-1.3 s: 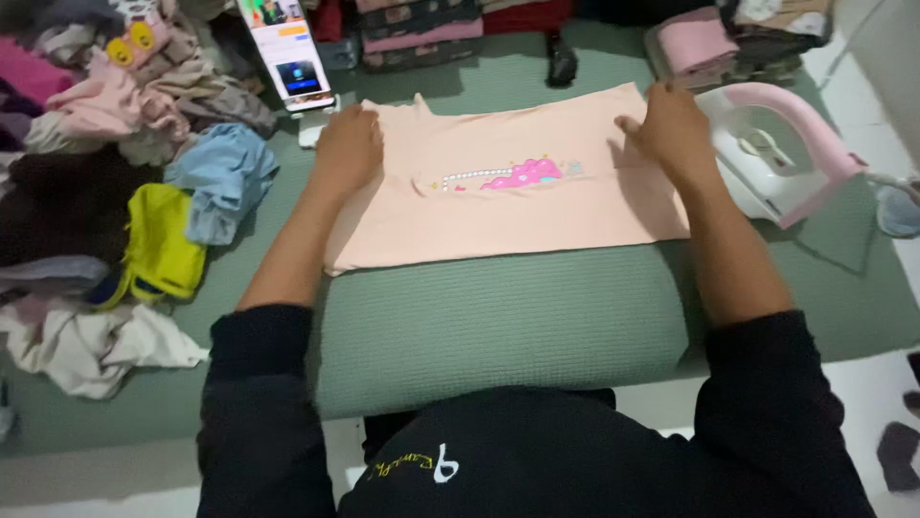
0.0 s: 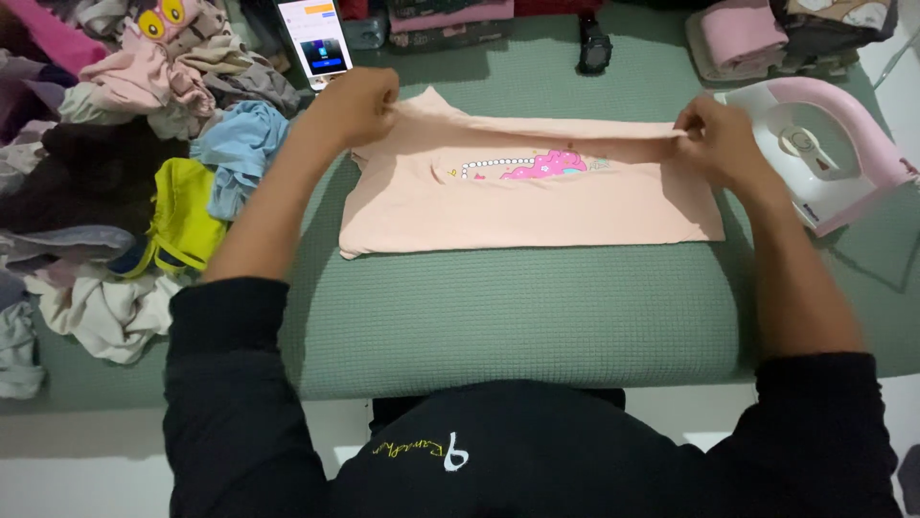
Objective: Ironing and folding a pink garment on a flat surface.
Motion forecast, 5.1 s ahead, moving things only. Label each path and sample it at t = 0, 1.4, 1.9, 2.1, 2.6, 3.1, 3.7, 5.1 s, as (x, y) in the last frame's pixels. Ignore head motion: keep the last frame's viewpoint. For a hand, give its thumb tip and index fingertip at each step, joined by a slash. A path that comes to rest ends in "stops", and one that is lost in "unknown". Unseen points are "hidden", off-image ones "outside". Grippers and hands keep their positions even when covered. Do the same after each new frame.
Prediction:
left hand: (387, 110)/(383, 100) (416, 161)/(413, 148) (444, 191)/(438, 151) (449, 187)/(446, 157) (662, 146)/(672, 90) (595, 191)/(592, 189) (419, 184)/(417, 156) (444, 189)/(438, 149)
right hand: (686, 134)/(685, 130) (700, 155)/(709, 149) (670, 111)/(675, 111) (697, 88)/(698, 96) (666, 130)/(665, 131) (678, 157)/(673, 146) (614, 190)/(626, 145) (712, 179)/(755, 145)

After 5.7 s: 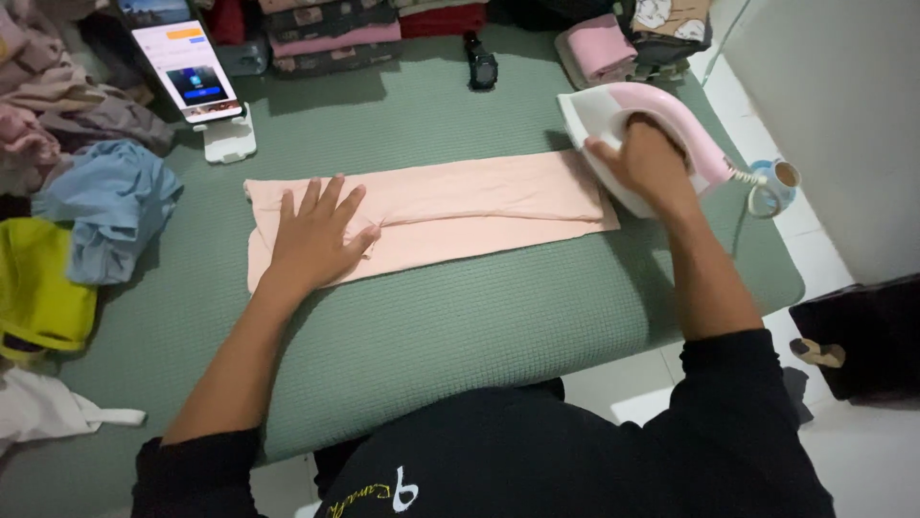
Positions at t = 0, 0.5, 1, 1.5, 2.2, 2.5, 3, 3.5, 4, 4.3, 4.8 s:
pink and white iron: (647, 141) (573, 159) (611, 163) (603, 194) (515, 182) (477, 167) (447, 169) (418, 182) (392, 176) (466, 167) (627, 190)
left hand: (375, 232)/(358, 189) (377, 235)/(358, 189) (377, 234)/(358, 189) (373, 234)/(352, 189) (336, 233)/(303, 187) (335, 254)/(293, 191) (309, 260)/(298, 248) (299, 249)/(309, 232) (319, 256)/(260, 187) (318, 261)/(268, 190) (327, 252)/(282, 187)
right hand: (587, 146)/(627, 125) (519, 166)/(548, 133) (556, 161)/(595, 140) (552, 213)/(581, 182) (471, 223)/(482, 180) (430, 199)/(454, 159) (401, 202)/(424, 162) (380, 218)/(397, 176) (349, 213)/(370, 171) (424, 203)/(447, 167) (570, 199)/(600, 167)

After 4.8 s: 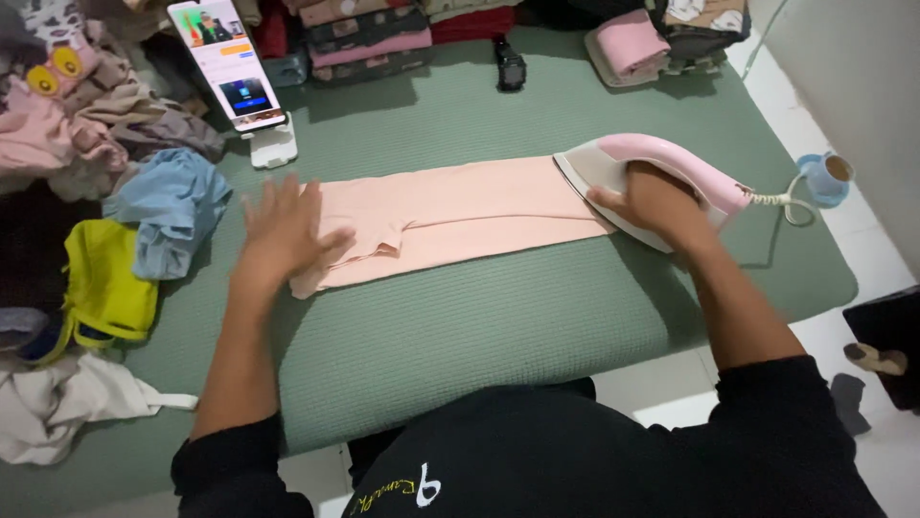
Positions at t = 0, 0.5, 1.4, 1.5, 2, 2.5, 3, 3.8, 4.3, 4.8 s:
pink and white iron: (650, 187) (639, 171) (525, 164) (516, 174) (451, 184) (418, 178) (617, 192) (651, 204) (642, 165) (652, 187)
left hand: (353, 248)/(312, 187) (418, 220)/(403, 180) (318, 192)/(313, 195) (319, 191)/(312, 196) (298, 192)/(286, 195) (301, 189)/(290, 197) (316, 189)/(291, 165) (404, 221)/(391, 183) (523, 254)/(500, 239) (503, 233)/(496, 228)
right hand: (591, 197)/(621, 165) (585, 181)/(614, 152) (480, 195)/(505, 165) (472, 208)/(494, 174) (415, 228)/(436, 191) (380, 217)/(399, 180) (556, 204)/(589, 170) (589, 217)/(622, 183) (585, 178)/(615, 146) (594, 212)/(619, 182)

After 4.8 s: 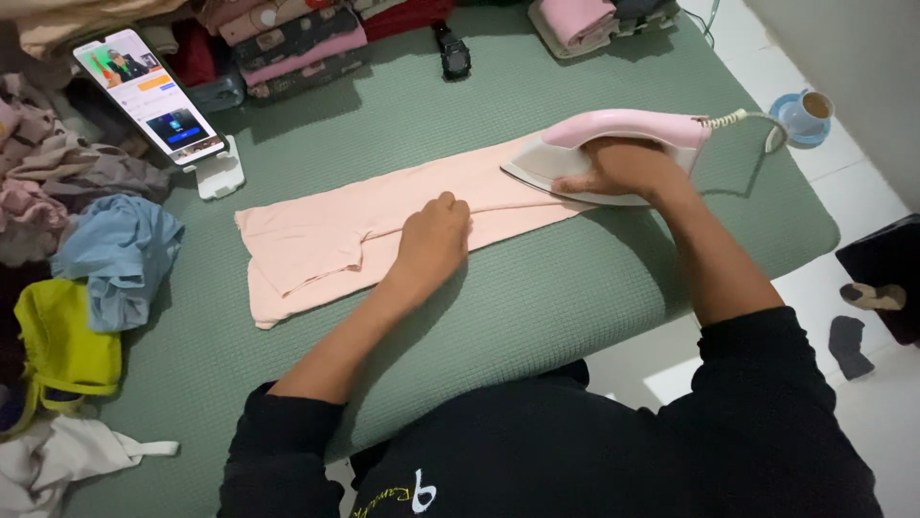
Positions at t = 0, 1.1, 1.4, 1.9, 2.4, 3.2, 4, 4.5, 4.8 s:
pink and white iron: (614, 155) (437, 184) (377, 192) (341, 191) (550, 160) (599, 127) (620, 160) (592, 135) (591, 158)
left hand: (468, 226)/(459, 222) (298, 243)/(255, 207) (315, 261)/(237, 206) (316, 265)/(224, 203) (313, 264)/(253, 208) (318, 263)/(259, 209) (347, 235)/(316, 186) (362, 224)/(348, 189) (355, 219)/(343, 192)
right hand: (558, 190)/(581, 153) (406, 232)/(425, 190) (350, 238)/(365, 195) (316, 238)/(329, 190) (504, 196)/(527, 157) (542, 152)/(570, 113) (559, 170)/(592, 138) (535, 142)/(570, 122) (533, 182)/(565, 147)

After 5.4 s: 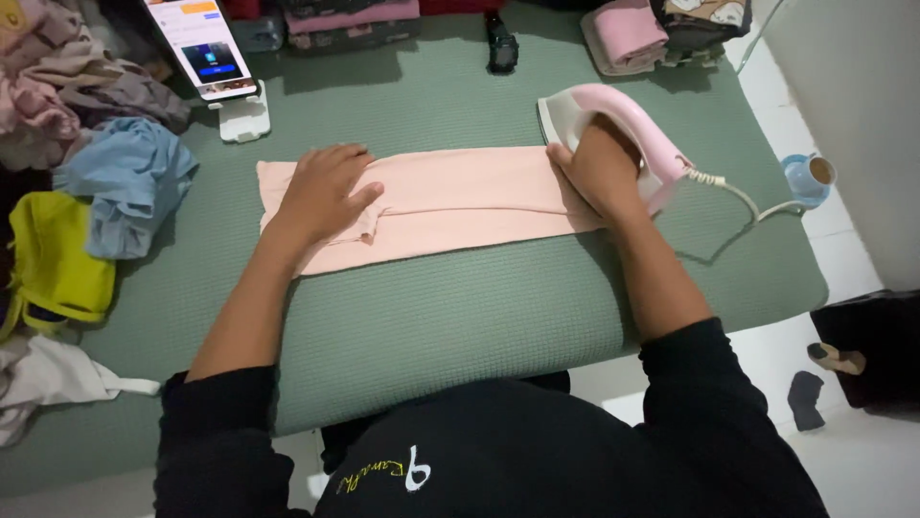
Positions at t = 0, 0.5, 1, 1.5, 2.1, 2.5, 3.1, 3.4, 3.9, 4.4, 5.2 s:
pink and white iron: (612, 145) (617, 179) (612, 179) (612, 179) (571, 190) (520, 148) (565, 201) (493, 166) (532, 182) (605, 173) (609, 166)
left hand: (378, 190)/(369, 160) (376, 193)/(369, 164) (378, 198)/(372, 166) (383, 198)/(376, 165) (375, 199)/(369, 166) (371, 201)/(361, 167) (353, 195)/(333, 157) (351, 194)/(331, 157) (350, 194)/(332, 159) (321, 175)/(323, 171) (313, 162)/(316, 177)
right hand: (550, 150)/(594, 118) (550, 186)/(596, 151) (582, 298)/(591, 282) (596, 223)/(605, 208) (520, 209)/(550, 165) (470, 159)/(505, 127) (513, 223)/(538, 184) (444, 191)/(467, 147) (478, 199)/(508, 156) (547, 168)/(587, 137) (549, 160)/(591, 131)

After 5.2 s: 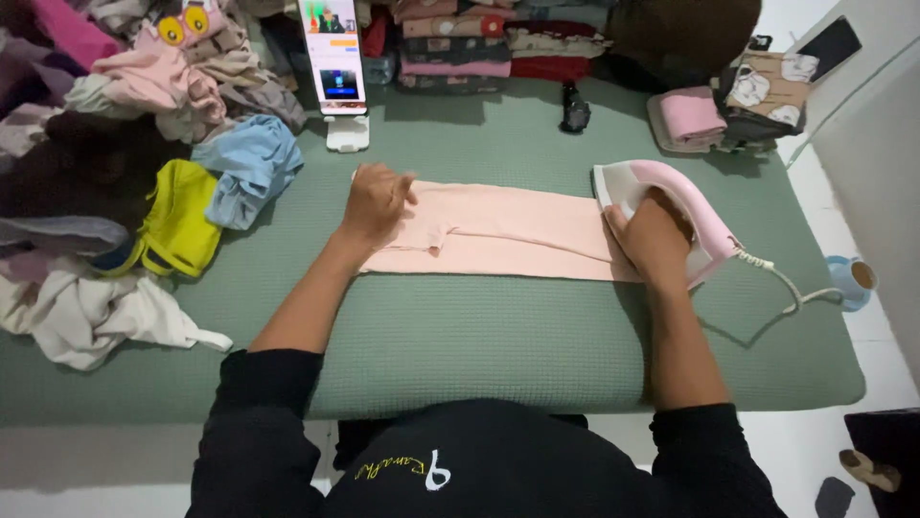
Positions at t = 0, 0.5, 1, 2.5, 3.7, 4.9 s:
pink and white iron: (664, 220) (658, 220) (658, 219) (681, 243) (686, 235) (692, 237)
left hand: (405, 177)/(402, 189) (411, 191)/(417, 169) (414, 194)/(420, 187) (412, 197)/(419, 191) (414, 195)/(419, 188) (446, 233)/(439, 199)
right hand: (608, 207)/(650, 189) (604, 208)/(646, 189) (603, 208)/(647, 188) (626, 223)/(668, 208) (632, 219)/(671, 202) (637, 219)/(682, 207)

